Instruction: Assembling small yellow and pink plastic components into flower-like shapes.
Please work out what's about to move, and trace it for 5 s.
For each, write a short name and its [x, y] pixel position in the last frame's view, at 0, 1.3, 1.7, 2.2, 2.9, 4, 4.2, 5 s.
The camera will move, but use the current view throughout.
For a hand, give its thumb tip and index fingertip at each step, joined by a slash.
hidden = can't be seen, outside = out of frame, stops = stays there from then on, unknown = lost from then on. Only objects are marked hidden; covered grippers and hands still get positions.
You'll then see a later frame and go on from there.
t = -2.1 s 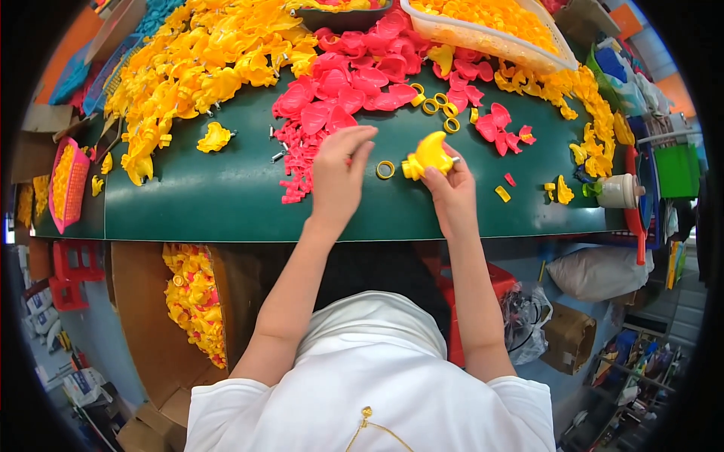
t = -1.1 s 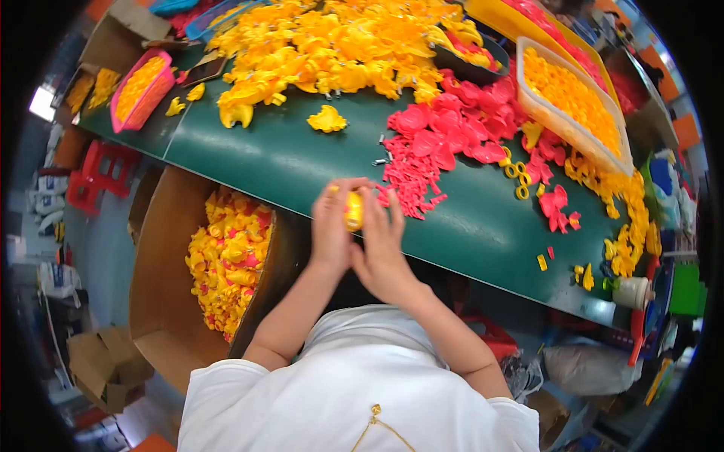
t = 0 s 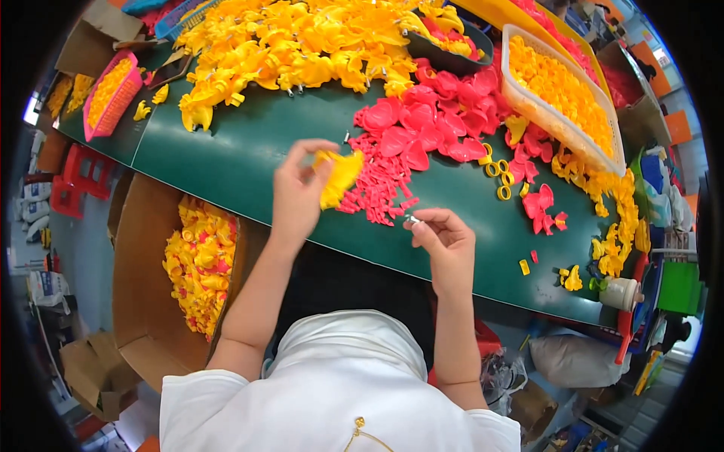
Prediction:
yellow plastic shell half: [338, 176] [418, 256] [417, 263] [396, 287] [409, 245] [420, 246] stops
small metal pin: [411, 220] [439, 247] [437, 259] [407, 275] [430, 247] [430, 231] [429, 231] [442, 247]
small pink peg: hidden hidden hidden hidden [427, 213] [431, 245] [431, 244] [428, 255]
left hand: [332, 161]/[330, 146] [420, 257]/[431, 243] [417, 266]/[433, 253] [398, 282]/[414, 270] [389, 260]/[407, 248] [408, 264]/[419, 255] [406, 265]/[420, 256] [408, 254]/[416, 248]
right hand: [412, 225]/[414, 216] [442, 251]/[448, 238] [441, 263]/[449, 251] [417, 276]/[423, 268] [435, 221]/[435, 209] [434, 253]/[436, 248] [434, 252]/[437, 248] [524, 171]/[523, 161]

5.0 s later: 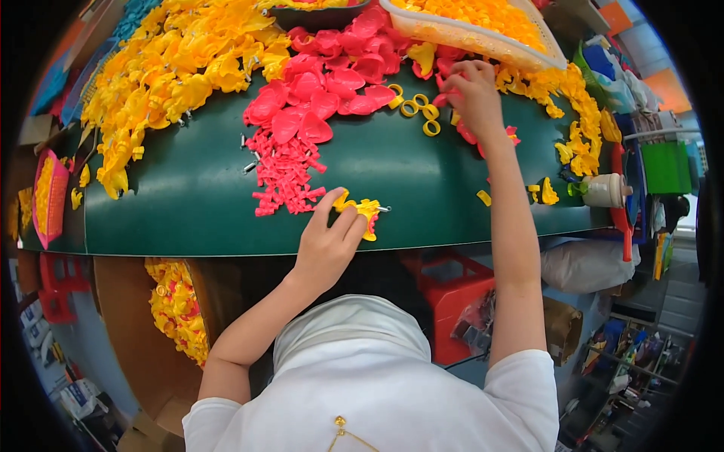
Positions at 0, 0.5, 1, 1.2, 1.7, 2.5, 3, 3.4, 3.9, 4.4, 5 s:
yellow plastic shell half: [360, 214] [354, 210] [348, 209] [348, 208] [349, 208] [370, 223] [374, 207] [362, 208] [350, 216] [353, 196] [365, 208]
small metal pin: [385, 209] hidden hidden hidden hidden [357, 192] [354, 188] [347, 205] [345, 223] [373, 206] [389, 202]
pink petal piece: [446, 86] [370, 201] [361, 206] [358, 204] [362, 205] [348, 219] [358, 215] [365, 228] hidden hidden hidden
yellow plastic shell cover: hidden hidden hidden hidden hidden [495, 77] [424, 163] [403, 166] [367, 215] [354, 204] [373, 216]
left hand: [352, 228]/[357, 221] [350, 239]/[358, 222] [349, 237]/[357, 220] [349, 237]/[357, 220] [358, 240]/[357, 223] [332, 205]/[368, 201] [342, 199]/[370, 184] [353, 226]/[358, 176] [357, 246]/[351, 178] [365, 216]/[348, 177] [371, 213]/[366, 195]
right hand: [452, 97]/[446, 88] [374, 201]/[372, 190] [364, 210]/[371, 201] [368, 215]/[365, 194] [377, 217]/[373, 196] [485, 86]/[490, 77] [444, 163]/[444, 143] [398, 189]/[408, 149] [363, 237]/[367, 194] [376, 218]/[372, 192] [380, 213]/[381, 192]

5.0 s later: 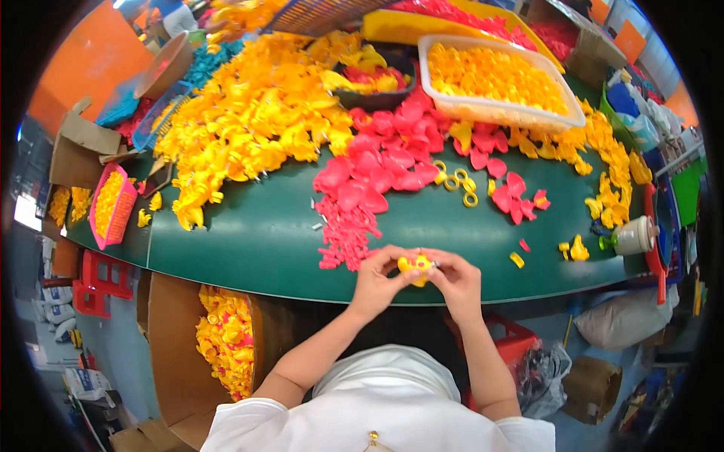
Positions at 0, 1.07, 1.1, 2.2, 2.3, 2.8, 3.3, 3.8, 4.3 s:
yellow plastic shell half: [412, 268] [484, 191] [485, 188] [448, 236] [443, 240] [424, 248] [395, 246] hidden hidden
small metal pin: [432, 263] [504, 192] [505, 188] [471, 235] [465, 237] [440, 254] hidden hidden hidden
yellow plastic shell cover: [419, 275] [484, 194] [485, 190] [448, 238] [441, 243] [422, 254] [396, 249] hidden hidden
yellow plastic ring: [471, 200] hidden hidden [430, 247] [428, 247] hidden hidden hidden hidden
left hand: [417, 273]/[414, 257] [434, 275]/[434, 250] [435, 275]/[434, 252] [426, 259]/[423, 232] [424, 259]/[421, 231] [415, 261]/[415, 230] [384, 253]/[381, 233] [212, 328]/[206, 322] [277, 163]/[267, 135]
right hand: [424, 273]/[426, 255] [483, 199]/[491, 177] [484, 198]/[492, 176] [447, 247]/[453, 222] [440, 251]/[447, 223] [430, 258]/[436, 228] [393, 277]/[409, 223] [377, 250]/[373, 231] [401, 238]/[399, 223]

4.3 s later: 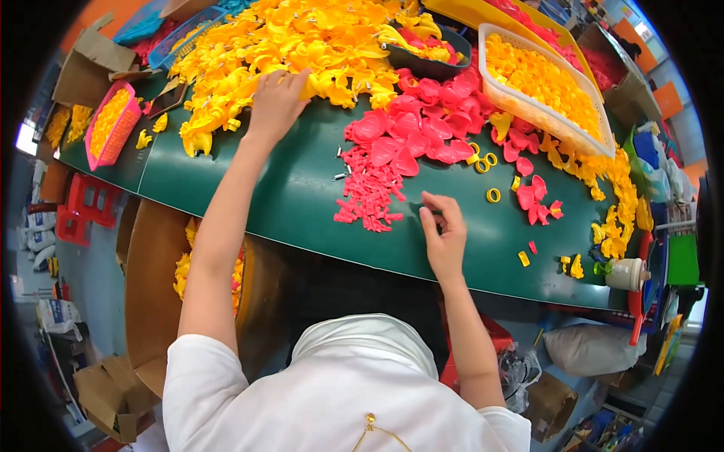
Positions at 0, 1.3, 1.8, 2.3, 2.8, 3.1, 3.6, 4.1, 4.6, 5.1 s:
yellow shell half with pin: hidden [421, 244] [423, 248] [414, 244] [411, 244] [411, 243] [408, 266] [392, 252] [405, 245] [407, 250]
pink petal piece: hidden [441, 168] [467, 240] [431, 237] [420, 235] [420, 241] [404, 248] [382, 240] [391, 235] [394, 241]
small pink peg: hidden hidden hidden hidden hidden hidden hidden [414, 208] [432, 210] [439, 236]
left hand: [307, 102]/[305, 70] [400, 250]/[406, 245] [410, 265]/[414, 257] [402, 266]/[412, 255] [401, 266]/[411, 258] [403, 265]/[412, 258] [381, 236]/[419, 255] [370, 244]/[386, 224] [388, 253]/[393, 218] [394, 247]/[402, 221]
right hand: [423, 210]/[424, 194] [448, 179]/[444, 161] [463, 241]/[467, 233] [431, 239]/[432, 228] [424, 237]/[426, 227] [426, 251]/[427, 233] [432, 238]/[426, 226] [422, 215]/[423, 208] [439, 219]/[447, 213] [443, 246]/[446, 240]

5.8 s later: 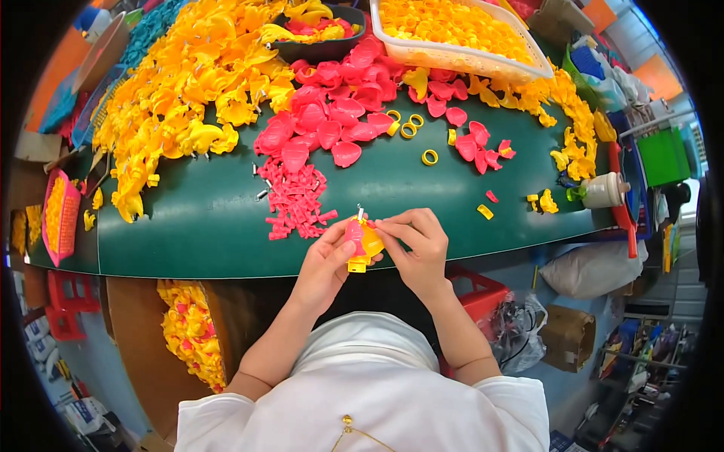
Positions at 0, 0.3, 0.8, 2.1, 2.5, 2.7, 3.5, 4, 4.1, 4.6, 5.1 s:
yellow shell half with pin: [366, 244] [363, 253] [371, 245] [399, 228] [384, 231] [351, 227] [361, 243] [368, 249] [367, 248] [386, 231] [385, 229]
pink petal piece: [353, 236] [350, 243] [354, 252] [389, 243] [375, 247] [343, 245] hidden hidden hidden hidden hidden
yellow plastic shell cover: hidden hidden hidden [485, 90] [405, 212] [398, 207] [379, 241] [386, 250] [386, 250] [382, 238] [384, 235]
left hand: [353, 242]/[364, 220] [346, 247]/[365, 228] [341, 237]/[364, 223] [380, 233]/[393, 202] [366, 236]/[376, 201] [326, 226]/[347, 202] [369, 265]/[360, 206] [371, 274]/[369, 210] [372, 273]/[369, 210] [383, 255]/[370, 208] [393, 239]/[387, 220]
right hand: [382, 233]/[382, 225] [384, 253]/[377, 239] [467, 151]/[473, 142] [495, 109]/[495, 85] [422, 225]/[436, 195] [404, 229]/[405, 192] [369, 262]/[378, 219] [370, 274]/[384, 227] [371, 273]/[382, 227] [389, 261]/[395, 226] [394, 252]/[399, 224]

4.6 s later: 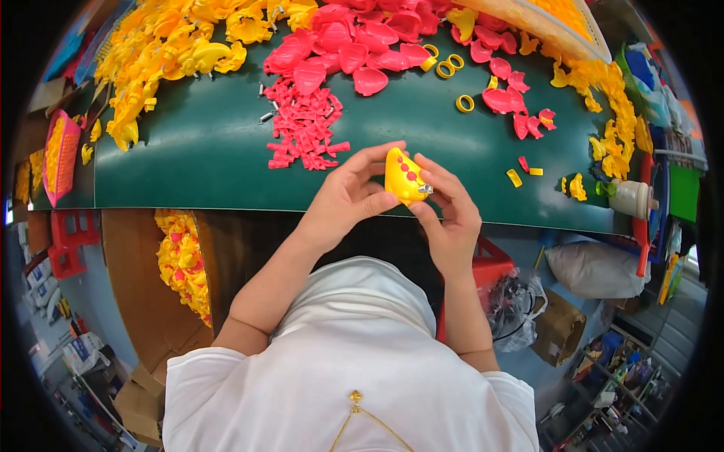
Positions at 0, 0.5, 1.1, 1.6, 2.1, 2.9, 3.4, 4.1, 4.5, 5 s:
yellow shell half with pin: [407, 173] [406, 170] [518, 110] [461, 143] [430, 130] hidden hidden hidden hidden hidden
yellow plastic shell cover: [400, 181] [403, 177] [519, 112] [461, 146] [428, 134] hidden hidden hidden hidden hidden
yellow plastic ring: [465, 103] [465, 103] [450, 124] [437, 143] hidden hidden hidden hidden hidden hidden
yellow plastic shell piece: [577, 188] [577, 188] [577, 188] [577, 188] [577, 188] [539, 105] stops
bunch of yellow plastic shells: hidden [615, 149] [615, 149] [615, 149] [615, 149] [615, 149] [615, 149] [610, 147] [595, 94] [556, 49]
left hand: [399, 199]/[392, 144] [412, 184]/[410, 162] [471, 120]/[468, 91] [421, 155]/[427, 134] [405, 140]/[401, 103] [121, 227]/[145, 232] [143, 238]/[131, 237] [546, 253]/[556, 240] [540, 255]/[550, 236] [509, 255]/[516, 247]
right hand: [404, 208]/[418, 170] [412, 199]/[423, 168] [518, 126]/[530, 107] [459, 159]/[472, 126] [422, 151]/[440, 118] [527, 103]/[540, 92] [539, 106]/[544, 95] [623, 136]/[626, 147] [600, 77]/[601, 87] [558, 23]/[561, 27]

